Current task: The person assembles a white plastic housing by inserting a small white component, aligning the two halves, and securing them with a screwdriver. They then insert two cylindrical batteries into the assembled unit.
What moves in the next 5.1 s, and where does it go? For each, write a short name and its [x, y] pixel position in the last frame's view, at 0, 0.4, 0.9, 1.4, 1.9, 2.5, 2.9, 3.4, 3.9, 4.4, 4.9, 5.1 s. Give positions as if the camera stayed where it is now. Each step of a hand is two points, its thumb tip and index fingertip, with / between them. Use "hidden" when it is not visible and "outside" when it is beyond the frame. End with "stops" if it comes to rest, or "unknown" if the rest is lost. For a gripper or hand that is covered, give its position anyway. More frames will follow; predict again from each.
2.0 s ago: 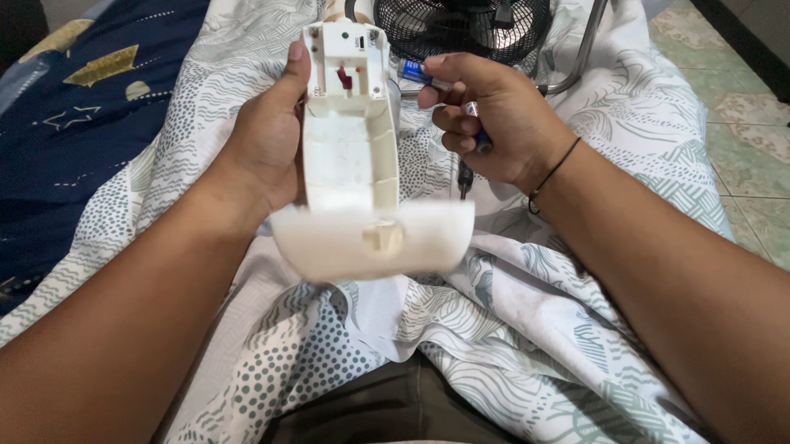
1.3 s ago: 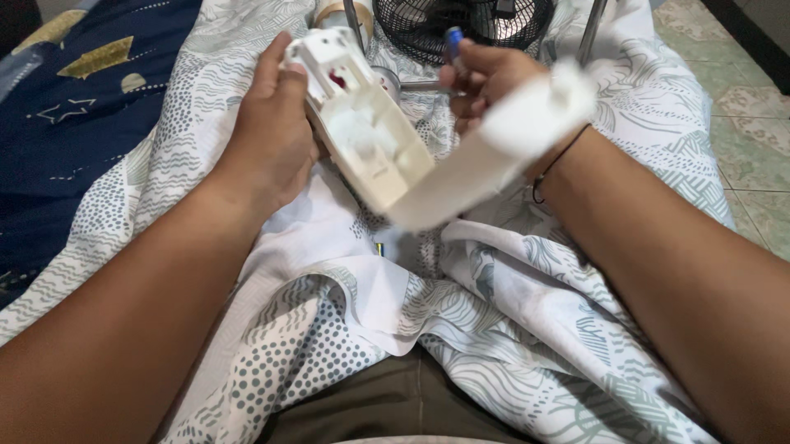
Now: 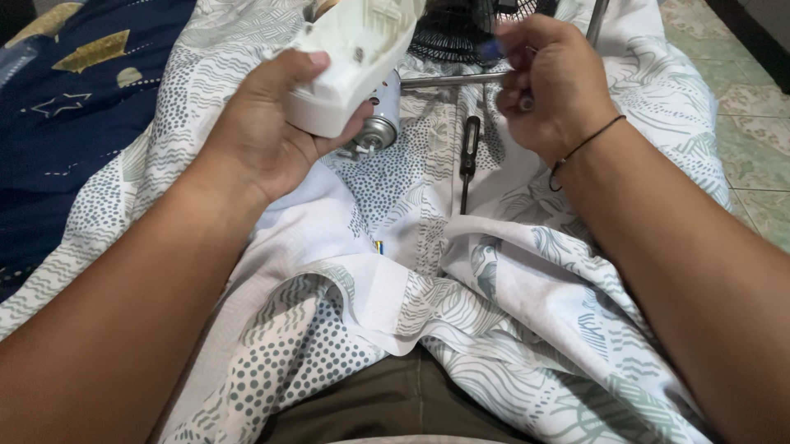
white plastic dispenser housing with hinged lid: [360, 55] [415, 92] [448, 167] [439, 183] [442, 190] [439, 184] [436, 199] [433, 206] [432, 204] [418, 149] [380, 129] [383, 129]
blue and white AA battery: [496, 48] [446, 58] [432, 136] [432, 141] [410, 163] [399, 163] [397, 179] [405, 172] [404, 171] [378, 162] [352, 153] [354, 154]
blue and white AA battery: [526, 101] [504, 109] hidden hidden hidden hidden hidden hidden hidden [472, 143] [467, 142] [444, 149]
left hand: [315, 57]/[344, 49] [390, 143]/[402, 84] [423, 211]/[412, 151] [425, 220]/[416, 157] [419, 216]/[413, 161] [406, 221]/[406, 152] [401, 231]/[405, 170] [405, 173]/[402, 157] [398, 170]/[396, 162] [388, 145]/[403, 156] [384, 157]/[408, 154] [387, 158]/[413, 162]
right hand: [510, 25]/[524, 41] [462, 26]/[439, 33] [458, 105]/[484, 102] [454, 121]/[478, 114] [444, 149]/[448, 145] [436, 143]/[438, 138] [423, 159]/[427, 171] [437, 165]/[426, 168] [430, 183]/[429, 183] [482, 125]/[501, 98] [483, 119]/[493, 108] [437, 137]/[474, 127]

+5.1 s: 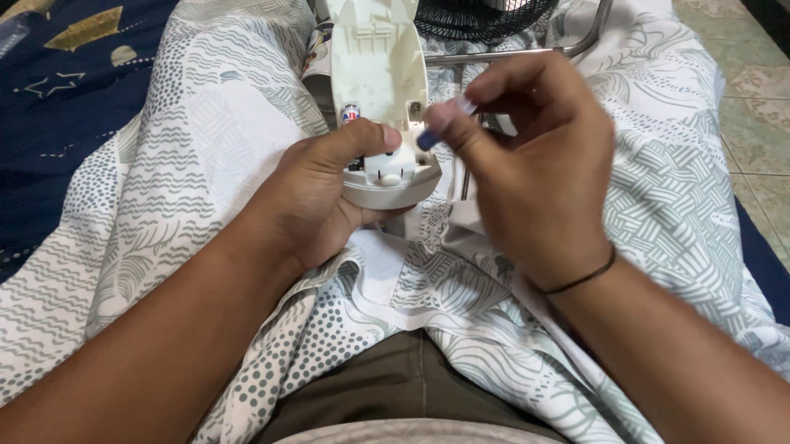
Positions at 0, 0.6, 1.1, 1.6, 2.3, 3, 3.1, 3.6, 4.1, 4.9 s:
blue and white AA battery: [444, 123] [408, 125] [415, 138] [426, 140] [424, 133] [421, 130] [421, 129] [420, 133] [423, 136] [420, 130]
left hand: [385, 134]/[412, 140] [374, 130]/[397, 128] [384, 141]/[403, 141] [377, 145]/[409, 138] [368, 156]/[418, 140] [359, 141]/[413, 138] [353, 137]/[419, 129] [363, 140]/[417, 128] [368, 154]/[417, 140] [365, 152]/[418, 137]
right hand: [437, 110]/[475, 101] [426, 153]/[425, 151] [426, 162]/[421, 154] [432, 152]/[414, 141] [434, 146]/[415, 133] [430, 149]/[420, 135] [428, 143]/[416, 130] [431, 147]/[414, 134] [431, 153]/[419, 132] [429, 145]/[413, 130]

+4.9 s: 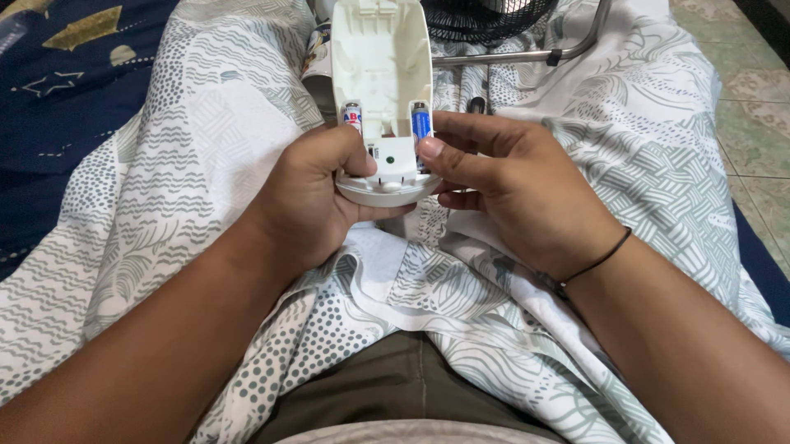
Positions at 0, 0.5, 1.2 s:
white plastic dispenser housing with hinged lid: [383, 101] [387, 102] [325, 55]
blue and white AA battery: [353, 128] [355, 130] [280, 60]
blue and white AA battery: [421, 132] [424, 135] [354, 78]
left hand: [366, 154]/[419, 139] [369, 154]/[421, 138] [296, 89]/[325, 64]
right hand: [430, 147]/[414, 132] [432, 149]/[416, 134] [436, 142]/[447, 85]

